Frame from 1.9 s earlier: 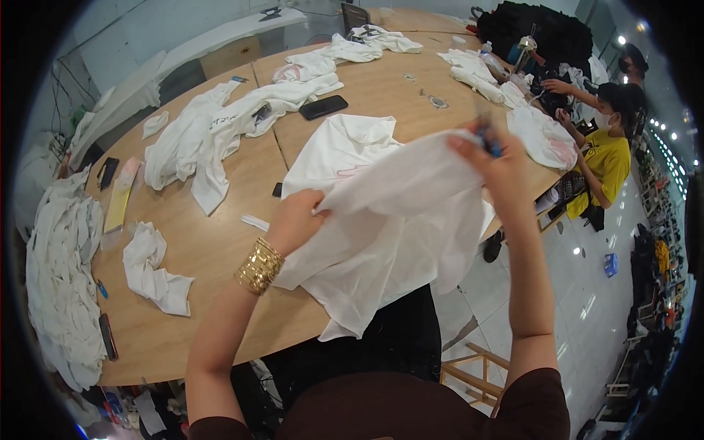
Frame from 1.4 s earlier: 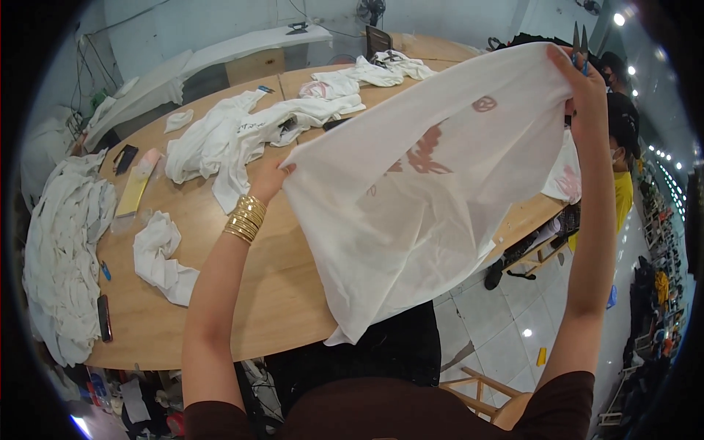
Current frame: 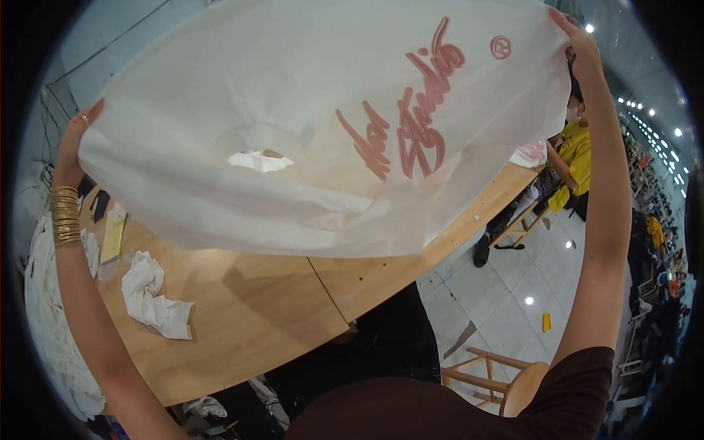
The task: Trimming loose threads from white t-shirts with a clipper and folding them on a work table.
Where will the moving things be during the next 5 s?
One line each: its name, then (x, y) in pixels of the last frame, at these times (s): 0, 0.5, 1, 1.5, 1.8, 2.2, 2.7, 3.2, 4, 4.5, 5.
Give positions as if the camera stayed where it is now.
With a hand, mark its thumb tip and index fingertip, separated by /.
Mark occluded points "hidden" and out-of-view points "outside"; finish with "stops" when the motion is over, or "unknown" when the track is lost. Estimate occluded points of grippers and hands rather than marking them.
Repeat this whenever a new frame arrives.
white t-shirt with pink lettering: (330, 137) (324, 234) (317, 253) (343, 245) (376, 240) (354, 247) (327, 258) (321, 259) (327, 256) stops
blue-handled thread clipper: hidden (460, 125) (458, 221) (306, 279) (317, 270) (371, 277) (367, 271) (368, 288) (354, 315) stops
left hand: (104, 105)/(115, 107) (198, 197)/(195, 189) (254, 313)/(253, 300) (299, 287)/(294, 275) (309, 284)/(305, 282) (332, 297)/(330, 299) (338, 309)/(335, 307) (334, 311)/(332, 308) (338, 311)/(337, 306) stops
right hand: (542, 14)/(546, 16) (446, 133)/(452, 139) (446, 219)/(447, 211) (315, 281)/(313, 272) (324, 277)/(325, 269) (354, 282)/(356, 276) (351, 285)/(352, 289) (359, 295)/(359, 280) (363, 314)/(359, 328) stops

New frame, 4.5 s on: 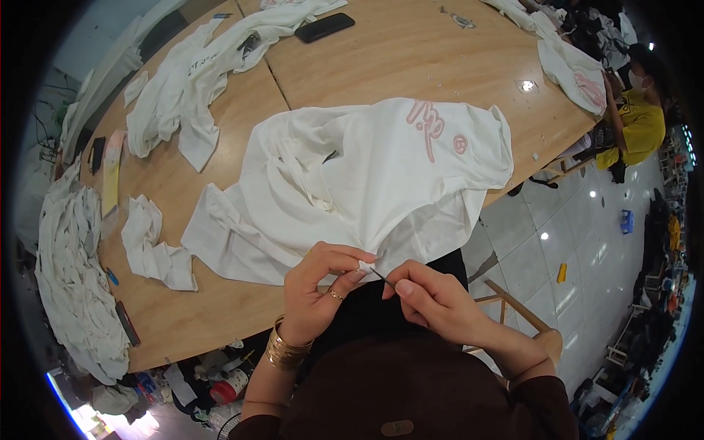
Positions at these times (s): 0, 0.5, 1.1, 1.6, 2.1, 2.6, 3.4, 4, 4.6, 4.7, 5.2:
right hand: (399, 283)/(393, 296) (395, 285)/(392, 293) (389, 294)/(397, 282) (391, 286)/(391, 296) (392, 284)/(394, 284) (393, 282)/(395, 284) stops

